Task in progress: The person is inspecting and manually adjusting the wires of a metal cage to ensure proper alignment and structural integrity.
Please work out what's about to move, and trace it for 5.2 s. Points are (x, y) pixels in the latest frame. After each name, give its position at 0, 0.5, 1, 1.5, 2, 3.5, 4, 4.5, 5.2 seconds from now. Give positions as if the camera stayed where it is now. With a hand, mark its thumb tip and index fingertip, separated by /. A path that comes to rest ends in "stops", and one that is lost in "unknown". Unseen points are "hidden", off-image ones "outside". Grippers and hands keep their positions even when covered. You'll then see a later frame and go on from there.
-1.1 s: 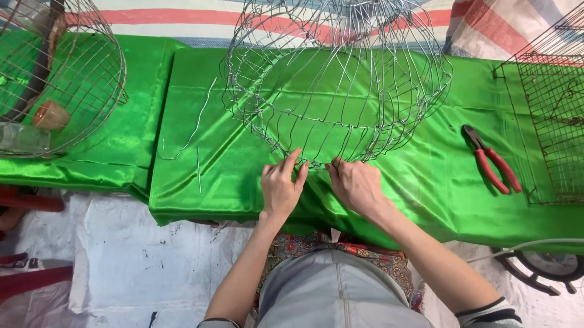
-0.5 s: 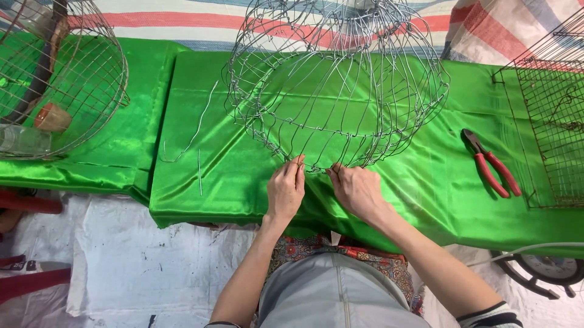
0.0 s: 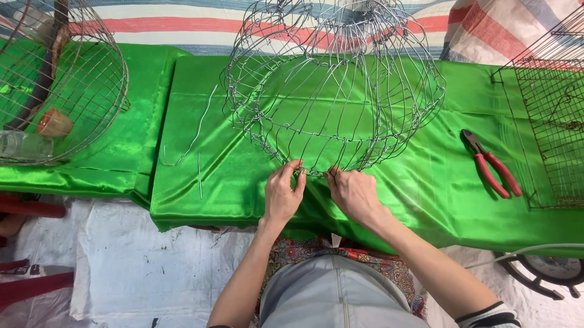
left hand: (304, 172)/(302, 162) (305, 169)/(309, 161) (304, 169)/(302, 157) (295, 175)/(291, 161) (334, 132)/(346, 126) (335, 170)/(336, 160) (336, 167)/(335, 165) (336, 169)/(335, 167) (311, 195)/(313, 188)
right hand: (328, 178)/(336, 181) (332, 172)/(341, 177) (333, 171)/(342, 176) (331, 172)/(341, 179) (331, 174)/(343, 182) (331, 186)/(332, 190) (339, 183)/(338, 187) (358, 137)/(354, 140) (356, 135)/(362, 142)

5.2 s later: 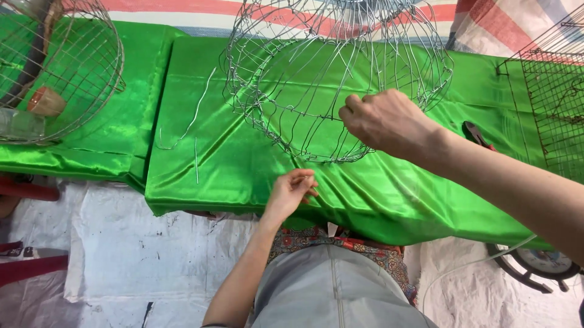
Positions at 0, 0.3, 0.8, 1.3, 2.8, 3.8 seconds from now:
left hand: (311, 181)/(313, 174) (303, 168)/(310, 163) (313, 166)/(320, 164) (321, 160)/(329, 156) (316, 154)/(327, 155) (317, 154)/(330, 156)

